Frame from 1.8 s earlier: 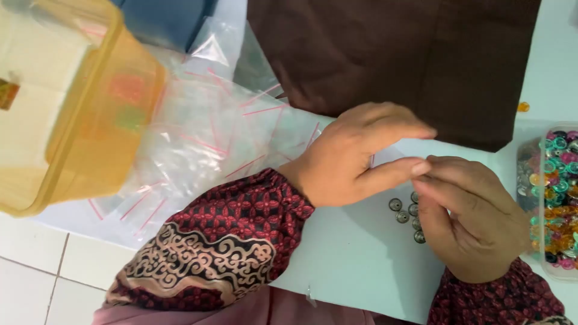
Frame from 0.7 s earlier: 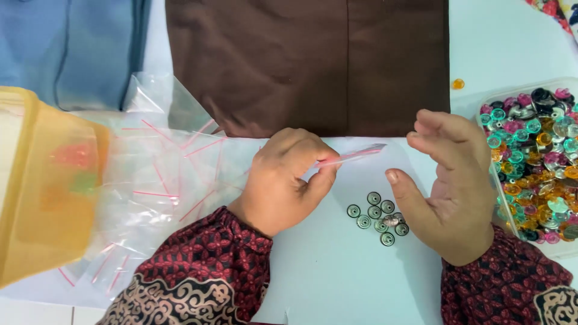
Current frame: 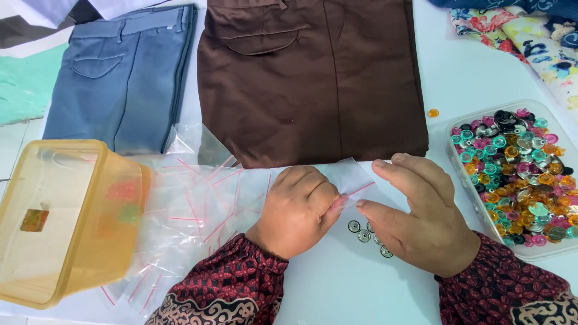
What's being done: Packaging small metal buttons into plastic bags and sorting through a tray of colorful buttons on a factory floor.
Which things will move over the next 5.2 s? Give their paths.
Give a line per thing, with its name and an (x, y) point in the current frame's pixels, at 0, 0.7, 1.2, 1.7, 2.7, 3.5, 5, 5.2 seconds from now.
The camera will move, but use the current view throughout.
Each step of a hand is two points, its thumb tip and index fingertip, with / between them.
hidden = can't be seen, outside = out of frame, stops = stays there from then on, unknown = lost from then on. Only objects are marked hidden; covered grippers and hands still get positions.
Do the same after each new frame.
small clear zip bag with red seal: (348, 179) (351, 189) (359, 196) (363, 202) (349, 177) (322, 184) (305, 165) (307, 166)
left hand: (345, 196)/(327, 202) (348, 202)/(324, 208) (332, 201)/(336, 218) (343, 210)/(341, 227) (333, 190)/(311, 149) (348, 201)/(330, 167) (323, 184)/(303, 144) (326, 185)/(305, 146)
right hand: (372, 201)/(361, 206) (361, 206)/(353, 211) (371, 210)/(357, 199) (369, 210)/(359, 203) (368, 205)/(377, 189) (372, 205)/(366, 197) (381, 218)/(360, 210) (386, 221)/(362, 215)

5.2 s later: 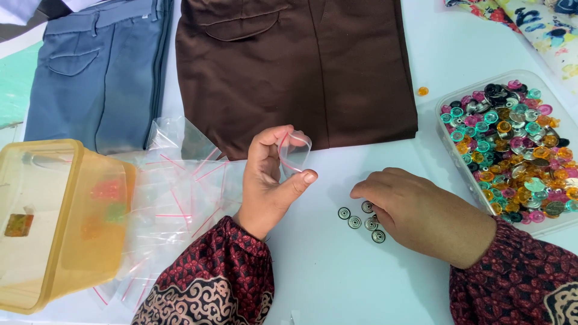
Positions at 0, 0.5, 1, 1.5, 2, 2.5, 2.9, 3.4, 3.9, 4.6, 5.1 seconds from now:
small clear zip bag with red seal: (293, 153) (338, 197) (281, 148) (327, 184) (272, 142) (317, 169) (327, 184) (284, 146) (315, 175) (226, 132) (269, 144)
small round metal button: (368, 207) (368, 207) (368, 207) (371, 192) hidden hidden hidden hidden hidden hidden hidden
small round metal button: (344, 213) (344, 213) (344, 213) (344, 213) (345, 215) (354, 207) (365, 199) hidden hidden hidden hidden
small round metal button: (354, 222) (354, 222) (354, 222) (354, 222) (354, 222) (354, 222) (354, 222) (354, 214) (354, 205) hidden hidden
left hand: (313, 172)/(290, 133) (361, 227)/(349, 175) (299, 162)/(275, 127) (351, 210)/(334, 160) (279, 147)/(261, 121) (338, 188)/(314, 146) (348, 205)/(332, 160) (304, 162)/(281, 127) (337, 194)/(318, 151) (216, 133)/(201, 110) (263, 152)/(255, 116)
right hand: (380, 206)/(355, 202) (385, 214)/(376, 207) (361, 213)/(356, 204) (382, 203)/(376, 204) (344, 227)/(346, 213) (343, 214)/(350, 224) (368, 204)/(369, 210) (349, 220)/(352, 220) (363, 212)/(350, 217) (374, 195)/(367, 195) (385, 224)/(375, 229)

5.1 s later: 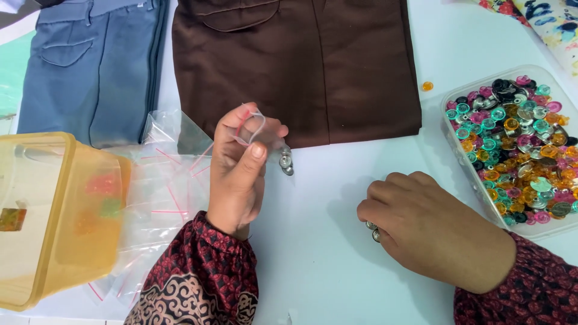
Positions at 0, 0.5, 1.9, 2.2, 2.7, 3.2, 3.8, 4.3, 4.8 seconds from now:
small clear zip bag with red seal: (266, 140) (315, 174) (292, 148) (296, 150) (339, 204) (274, 138) (309, 161) (321, 174) (322, 176)
small round metal button: hidden hidden hidden hidden hidden (394, 223) hidden hidden (323, 178)
left hand: (260, 149)/(253, 111) (333, 197)/(320, 148) (310, 166)/(289, 127) (314, 169)/(294, 128) (362, 228)/(358, 181) (295, 154)/(266, 117) (327, 182)/(305, 136) (339, 195)/(324, 150) (342, 198)/(327, 154)
right hand: (386, 223)/(375, 229) (378, 206)/(368, 212) (382, 211)/(397, 219) (390, 207)/(399, 218) (379, 227)/(364, 223) (382, 230)/(390, 222) (396, 217)/(403, 232) (381, 211)/(383, 219) (383, 203)/(378, 198)

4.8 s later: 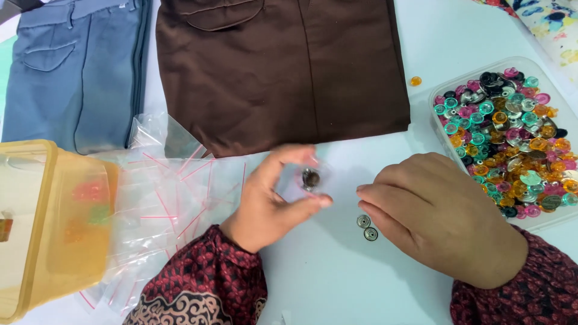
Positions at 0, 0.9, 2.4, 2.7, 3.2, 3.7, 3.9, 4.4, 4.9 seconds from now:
small clear zip bag with red seal: (307, 178) (329, 203) (339, 213) (301, 174) (334, 174) (349, 161) (350, 163) (352, 169) (350, 164)
small round metal button: (370, 234) (370, 234) (372, 202) hidden hidden hidden hidden hidden hidden
left hand: (329, 199)/(311, 154) (351, 228)/(340, 177) (352, 242)/(347, 188) (318, 200)/(298, 148) (329, 227)/(310, 150) (341, 210)/(335, 181) (337, 204)/(327, 188) (334, 199)/(334, 176) (334, 197)/(338, 182)
right hand: (369, 203)/(364, 198) (375, 241)/(367, 232) (371, 214)/(368, 215) (352, 226)/(354, 194) (356, 197)/(354, 196) (351, 203)/(357, 176) (353, 200)/(358, 181) (361, 191)/(359, 171) (362, 185)/(360, 166)

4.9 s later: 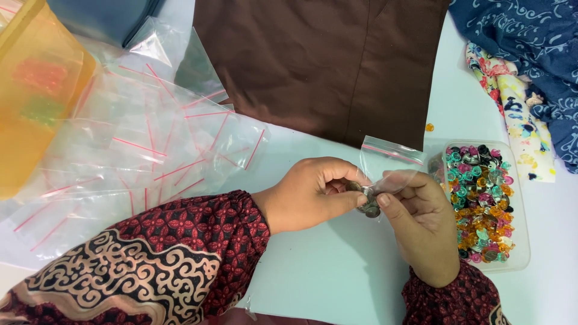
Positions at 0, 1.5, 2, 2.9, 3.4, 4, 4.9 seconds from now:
small clear zip bag with red seal: (384, 176) (348, 200) (347, 198) (353, 199) (354, 198) stops
left hand: (362, 199)/(369, 187) (328, 199)/(331, 208) (330, 202)/(330, 204) (334, 206)/(338, 219) (325, 210)/(324, 226) (328, 235)/(336, 220) (342, 225)/(335, 219)
right hand: (383, 198)/(388, 181) (372, 210)/(363, 203) (375, 213)/(357, 211) (369, 209)/(358, 204) (375, 220)/(358, 223) (375, 225)/(361, 227) (362, 226)/(366, 231)

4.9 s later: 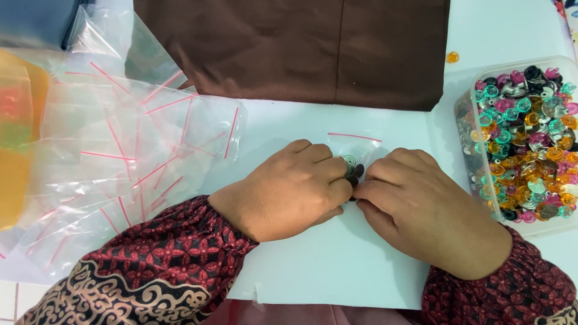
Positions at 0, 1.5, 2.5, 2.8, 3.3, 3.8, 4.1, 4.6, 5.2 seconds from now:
small clear zip bag with red seal: (352, 167) (346, 177) (345, 175) stops
left hand: (339, 200)/(326, 197) (321, 166)/(337, 165) (321, 171)/(320, 176) (322, 171)/(315, 178) (324, 178)/(323, 174) (323, 180)/(319, 178) (322, 189)/(321, 177) (314, 167)/(319, 170) (323, 166)/(318, 159)
right hand: (360, 200)/(366, 205) (364, 182)/(352, 167) (371, 180)/(345, 157) (382, 175)/(354, 157) (387, 163)/(349, 149) (363, 178)/(359, 153) (365, 179)/(358, 152) (366, 169)/(354, 153) (368, 163)/(349, 145)

